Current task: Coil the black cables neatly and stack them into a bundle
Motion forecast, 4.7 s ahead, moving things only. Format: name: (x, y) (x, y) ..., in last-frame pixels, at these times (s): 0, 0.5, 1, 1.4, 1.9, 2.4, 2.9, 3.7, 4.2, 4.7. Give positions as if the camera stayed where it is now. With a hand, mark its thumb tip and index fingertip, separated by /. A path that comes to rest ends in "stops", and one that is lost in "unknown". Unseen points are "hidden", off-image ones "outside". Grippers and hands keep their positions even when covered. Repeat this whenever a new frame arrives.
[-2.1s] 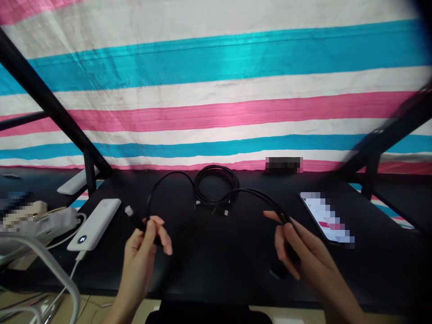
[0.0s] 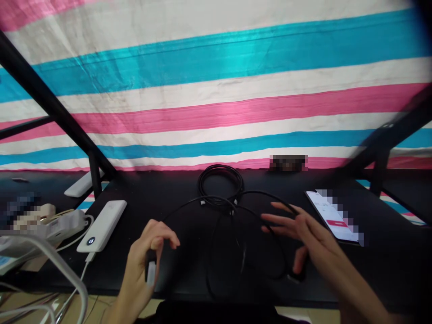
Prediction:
black cable: (229, 221) (236, 212) (237, 216) (239, 205) (227, 216) (228, 237) (237, 212) (218, 176) (220, 182) (220, 182)
left hand: (163, 237)/(176, 249) (164, 231)/(174, 242) (217, 257)/(218, 262) (183, 257)/(220, 252) (207, 214)/(207, 220) (223, 244)/(222, 236) (198, 211)/(174, 196) (209, 185)/(209, 186) (185, 196)/(183, 197) (186, 198)/(186, 206)
right hand: (294, 212)/(273, 203) (289, 213)/(277, 202) (267, 219)/(254, 204) (294, 218)/(282, 202) (251, 212)/(247, 207) (236, 240)/(230, 221) (274, 223)/(267, 214) (233, 182)/(234, 176) (256, 189)/(254, 190) (252, 194)/(252, 193)

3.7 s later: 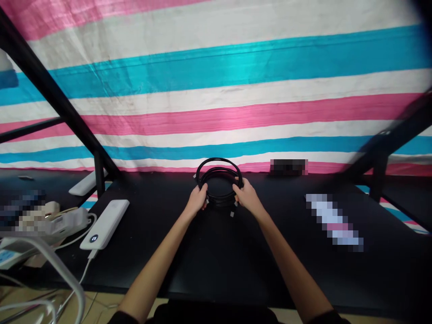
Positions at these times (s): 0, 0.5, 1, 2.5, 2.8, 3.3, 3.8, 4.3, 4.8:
black cable: (219, 178) (221, 185) (221, 185) (221, 185) (221, 183) (212, 187) (167, 187) (157, 190) (159, 186)
black cable: (219, 187) (219, 187) (219, 187) (219, 187) (225, 186) (217, 189) (171, 189) (160, 192) (164, 192)
black cable: (219, 190) (219, 190) (219, 190) (219, 190) (225, 189) (217, 192) (170, 192) (160, 195) (164, 195)
left hand: (210, 187)/(210, 188) (186, 197)/(184, 198) (187, 199)/(187, 207) (196, 198)/(188, 193) (229, 202)/(228, 193) (220, 208)/(214, 205) (173, 205)/(170, 204) (172, 200)/(169, 198) (165, 187)/(164, 186)
right hand: (233, 185)/(235, 179) (256, 192)/(254, 193) (252, 197)/(252, 196) (251, 197)/(251, 197) (252, 197)/(252, 198) (253, 196)/(252, 198) (253, 197)/(252, 198) (250, 199)/(250, 200) (249, 199)/(249, 201)

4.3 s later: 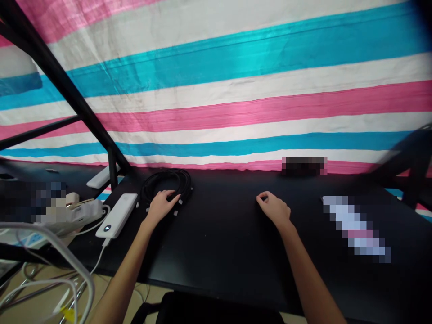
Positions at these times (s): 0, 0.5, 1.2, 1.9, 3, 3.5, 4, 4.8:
black cable: (165, 185) (167, 182) (164, 179) (160, 172) (140, 166) (170, 185) (168, 176) (233, 159)
left hand: (179, 196)/(176, 194) (172, 183)/(171, 182) (170, 178)/(175, 183) (163, 173)/(165, 176) (105, 151)/(131, 147) (178, 194)/(184, 197) (152, 176)/(153, 177) (166, 171)/(172, 164)
right hand: (259, 198)/(259, 200) (258, 198)/(259, 200) (258, 198)/(258, 202) (257, 198)/(258, 201) (246, 194)/(244, 193) (182, 192)/(188, 181) (177, 176)/(171, 173) (260, 147)/(263, 145)

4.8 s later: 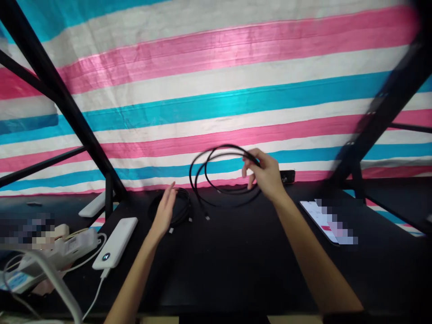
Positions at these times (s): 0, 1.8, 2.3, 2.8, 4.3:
black cable: (225, 175) (228, 214) (221, 208) (227, 196) (229, 221)
left hand: (171, 189)/(173, 183) (146, 214)/(153, 214) (127, 214)/(137, 207) (168, 200)/(175, 197) (210, 214)/(212, 224)

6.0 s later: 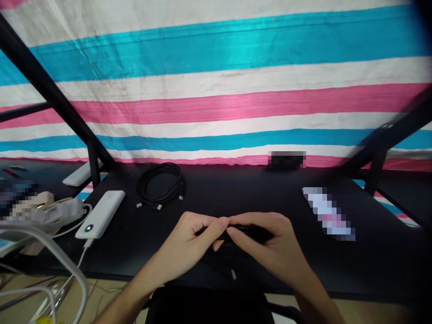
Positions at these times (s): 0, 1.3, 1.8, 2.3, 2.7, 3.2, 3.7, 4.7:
black cable: (233, 236) (226, 187) (224, 181) (223, 184) (224, 180) stops
black cable: (161, 184) (161, 184) (161, 184) (161, 184) (161, 184) (161, 184) (161, 184) (170, 171)
left hand: (228, 219)/(214, 254) (204, 194)/(195, 219) (216, 195)/(207, 190) (223, 203)/(221, 186) (226, 201)/(230, 194) (209, 184)/(204, 173) (178, 189)/(174, 192) (189, 191)/(192, 192)
right hand: (226, 231)/(221, 233) (255, 199)/(267, 221) (230, 194)/(229, 199) (237, 189)/(235, 189) (242, 188)/(246, 182) (244, 189)/(246, 182) (244, 192)/(243, 188) (246, 180)/(231, 182)

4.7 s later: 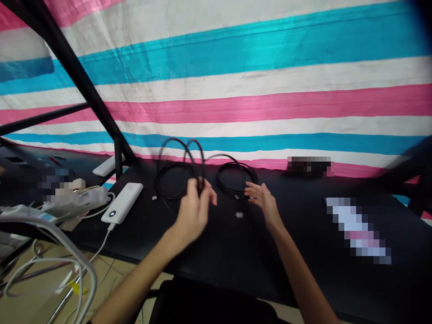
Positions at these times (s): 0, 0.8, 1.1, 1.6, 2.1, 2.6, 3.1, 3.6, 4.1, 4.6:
black cable: (189, 167) (228, 202) (236, 200) (243, 190) (253, 194) (261, 196) (269, 197) (255, 245) (247, 231) (256, 206)
left hand: (205, 187)/(208, 189) (226, 220)/(233, 233) (171, 196)/(174, 209) (140, 192)/(148, 184) (181, 211)/(185, 217) (213, 234)/(225, 244) (231, 235)/(235, 209) (236, 221)/(238, 224) (240, 211)/(219, 234) (224, 200)/(201, 225)
right hand: (263, 183)/(246, 184) (251, 208)/(242, 211) (308, 216)/(290, 214) (381, 226)/(349, 219) (382, 233)/(338, 213) (324, 222)/(295, 201) (284, 223)/(262, 226) (263, 255)/(254, 258) (248, 234)/(240, 214) (309, 201)/(289, 197)

